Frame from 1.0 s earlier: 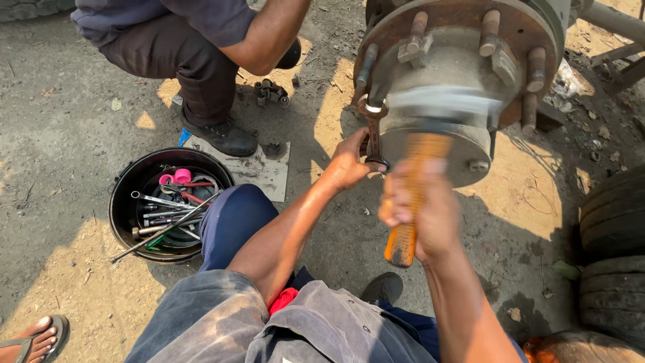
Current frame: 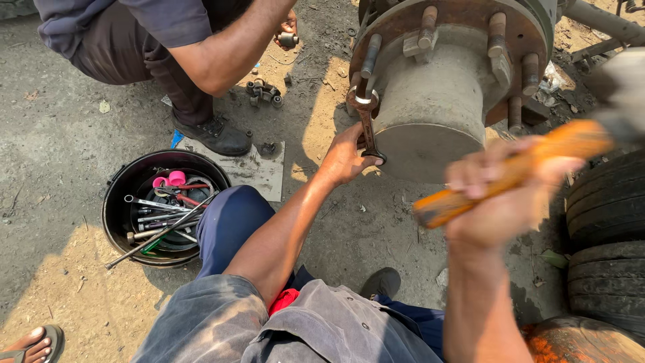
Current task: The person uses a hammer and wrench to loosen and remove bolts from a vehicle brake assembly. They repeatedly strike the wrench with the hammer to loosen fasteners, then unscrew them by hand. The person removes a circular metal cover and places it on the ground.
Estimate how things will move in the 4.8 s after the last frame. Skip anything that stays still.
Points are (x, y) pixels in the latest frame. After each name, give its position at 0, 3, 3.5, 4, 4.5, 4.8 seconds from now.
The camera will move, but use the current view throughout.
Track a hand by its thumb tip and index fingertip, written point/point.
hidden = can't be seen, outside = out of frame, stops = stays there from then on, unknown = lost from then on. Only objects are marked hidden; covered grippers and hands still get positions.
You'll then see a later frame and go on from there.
hammer with orange handle: (559, 148) (358, 266) (344, 261) (360, 262) (305, 211) (295, 191)
large open-ended steel wrench: (367, 125) (333, 145) (333, 145) (333, 145) (333, 145) (339, 143)
left hand: (381, 164)/(372, 130) (390, 46)/(363, 24) unknown
right hand: (540, 162)/(483, 159) (348, 283)/(353, 280) (332, 275)/(341, 271) (349, 274)/(349, 271) (344, 233)/(336, 228) (371, 166)/(356, 174)

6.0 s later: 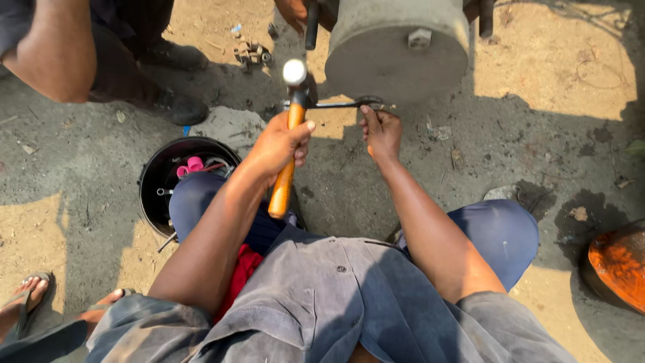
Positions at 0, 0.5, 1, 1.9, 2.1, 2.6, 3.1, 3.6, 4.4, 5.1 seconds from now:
hammer with orange handle: (292, 126) (286, 142) (326, 145) (289, 152) (300, 153) (330, 165) (339, 168) (341, 168) (352, 190) (363, 138)
large open-ended steel wrench: (336, 105) (349, 112) (362, 117) (346, 159) (371, 161) (428, 161) (435, 96) (424, 92) (431, 92) (454, 90)
left hand: (316, 119)/(305, 125) (299, 127)/(294, 131) (338, 140)/(336, 141) (301, 145)/(296, 150) (312, 142)/(308, 149) (341, 153)/(341, 157) (351, 156)/(351, 162) (355, 158)/(356, 163) (363, 185)/(363, 187) (424, 91)/(444, 97)
right hand: (364, 105)/(361, 121) (371, 107)/(370, 124) (379, 109)/(383, 129) (336, 167)/(342, 170) (358, 172)/(364, 183) (466, 181)/(437, 154) (494, 91)/(482, 90) (483, 82)/(470, 80) (473, 75)/(477, 79) (538, 63)/(506, 43)

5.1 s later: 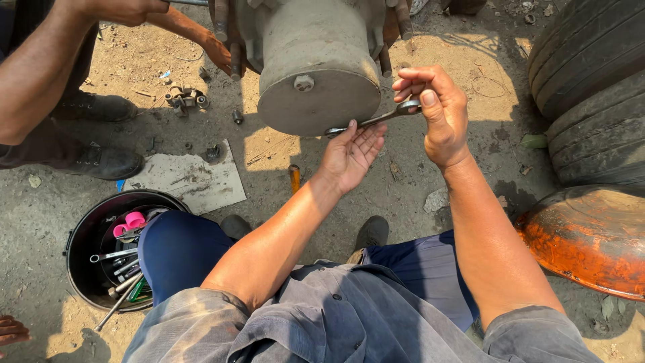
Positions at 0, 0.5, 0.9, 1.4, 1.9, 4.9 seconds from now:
large open-ended steel wrench: (375, 119) (377, 120) (373, 124) (376, 113) (358, 102) (314, 136)
left hand: (353, 119)/(372, 122) (355, 123)/(372, 122) (353, 123)/(370, 124) (356, 127)/(374, 128) (327, 100)/(335, 45) (289, 134)/(281, 131)
right hand: (432, 93)/(407, 77) (492, 79)/(435, 56) (513, 74)/(481, 25) (483, 56)/outside (430, 84)/outside unknown

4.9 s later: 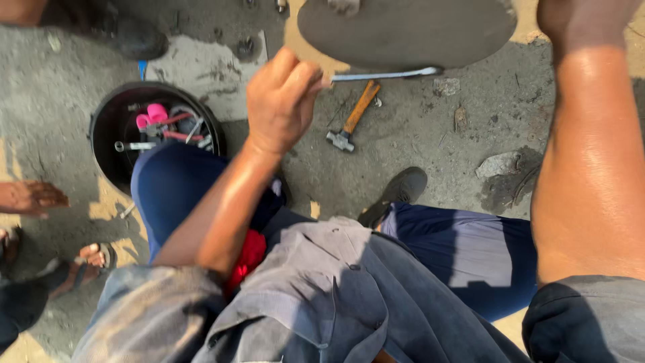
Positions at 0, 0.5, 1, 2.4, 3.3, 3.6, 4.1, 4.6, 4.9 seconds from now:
large open-ended steel wrench: (373, 76) (372, 79) (397, 79) outside (384, 67) (340, 59) (355, 49) (348, 37) (339, 44)
left hand: (338, 65)/(326, 59) (336, 73)/(339, 84) (364, 77)/(370, 82) (450, 76)/outside (354, 87)/(341, 70) (356, 80)/(349, 59) (367, 65)/(351, 65) (361, 52)/(335, 59) (346, 72)/(329, 47)

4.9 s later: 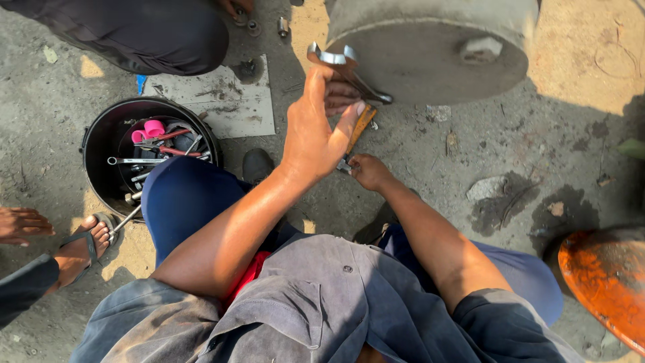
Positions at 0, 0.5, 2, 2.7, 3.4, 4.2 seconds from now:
hammer with orange handle: (357, 134) (340, 144) (517, 185) (377, 175) (405, 141) (496, 152)
large open-ended steel wrench: (351, 77) (359, 103) (352, 72) (342, 65) (335, 76) (303, 120)
gray cylindrical wheel hub with studs: (430, 28) (430, 28) (430, 28) (430, 28) (430, 28) outside
left hand: (356, 103)/(342, 79) (336, 128)/(319, 106) (385, 60)/(330, 2) (377, 68)/(332, 6) (373, 63)/(345, 8) outside
right hand: (349, 172)/(350, 163) (351, 150)/(343, 141) (563, 137)/(499, 111) (456, 116)/(422, 111) (450, 84)/(416, 88) (517, 119)/(473, 77)

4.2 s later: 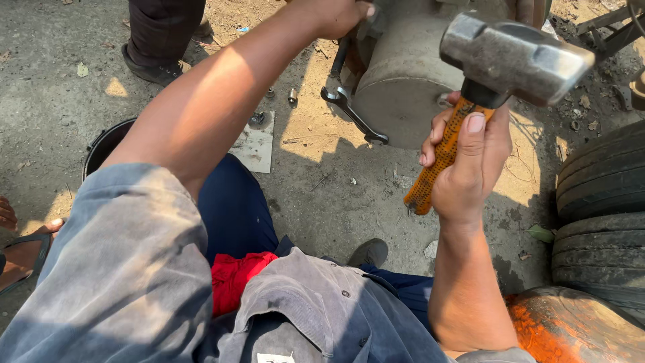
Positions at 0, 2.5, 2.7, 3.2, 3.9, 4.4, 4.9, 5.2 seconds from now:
hammer with orange handle: (472, 111) (335, 210) stops
large open-ended steel wrench: (355, 117) (354, 161) (402, 162) (421, 103) (375, 106) (347, 160) (391, 188) (385, 188)
gray cylindrical wheel hub with studs: (418, 66) (409, 115) (407, 108) (406, 79) (416, 82) stops
left hand: (369, 4)/(359, 10) (379, 180)/(375, 187) (442, 175)/(439, 188) (393, 83)/(434, 96) (348, 93)/(359, 79) (273, 32)/(290, 35) (406, 176)/(410, 185) (386, 176)/(391, 183)
right hand: (475, 116)/(451, 105) (479, 89)/(481, 82) (476, 96)/(475, 85) (450, 96)/(448, 95) (440, 83)/(416, 95) (316, 190)/(319, 191) (366, 239)/(368, 234) (352, 245)/(350, 233)

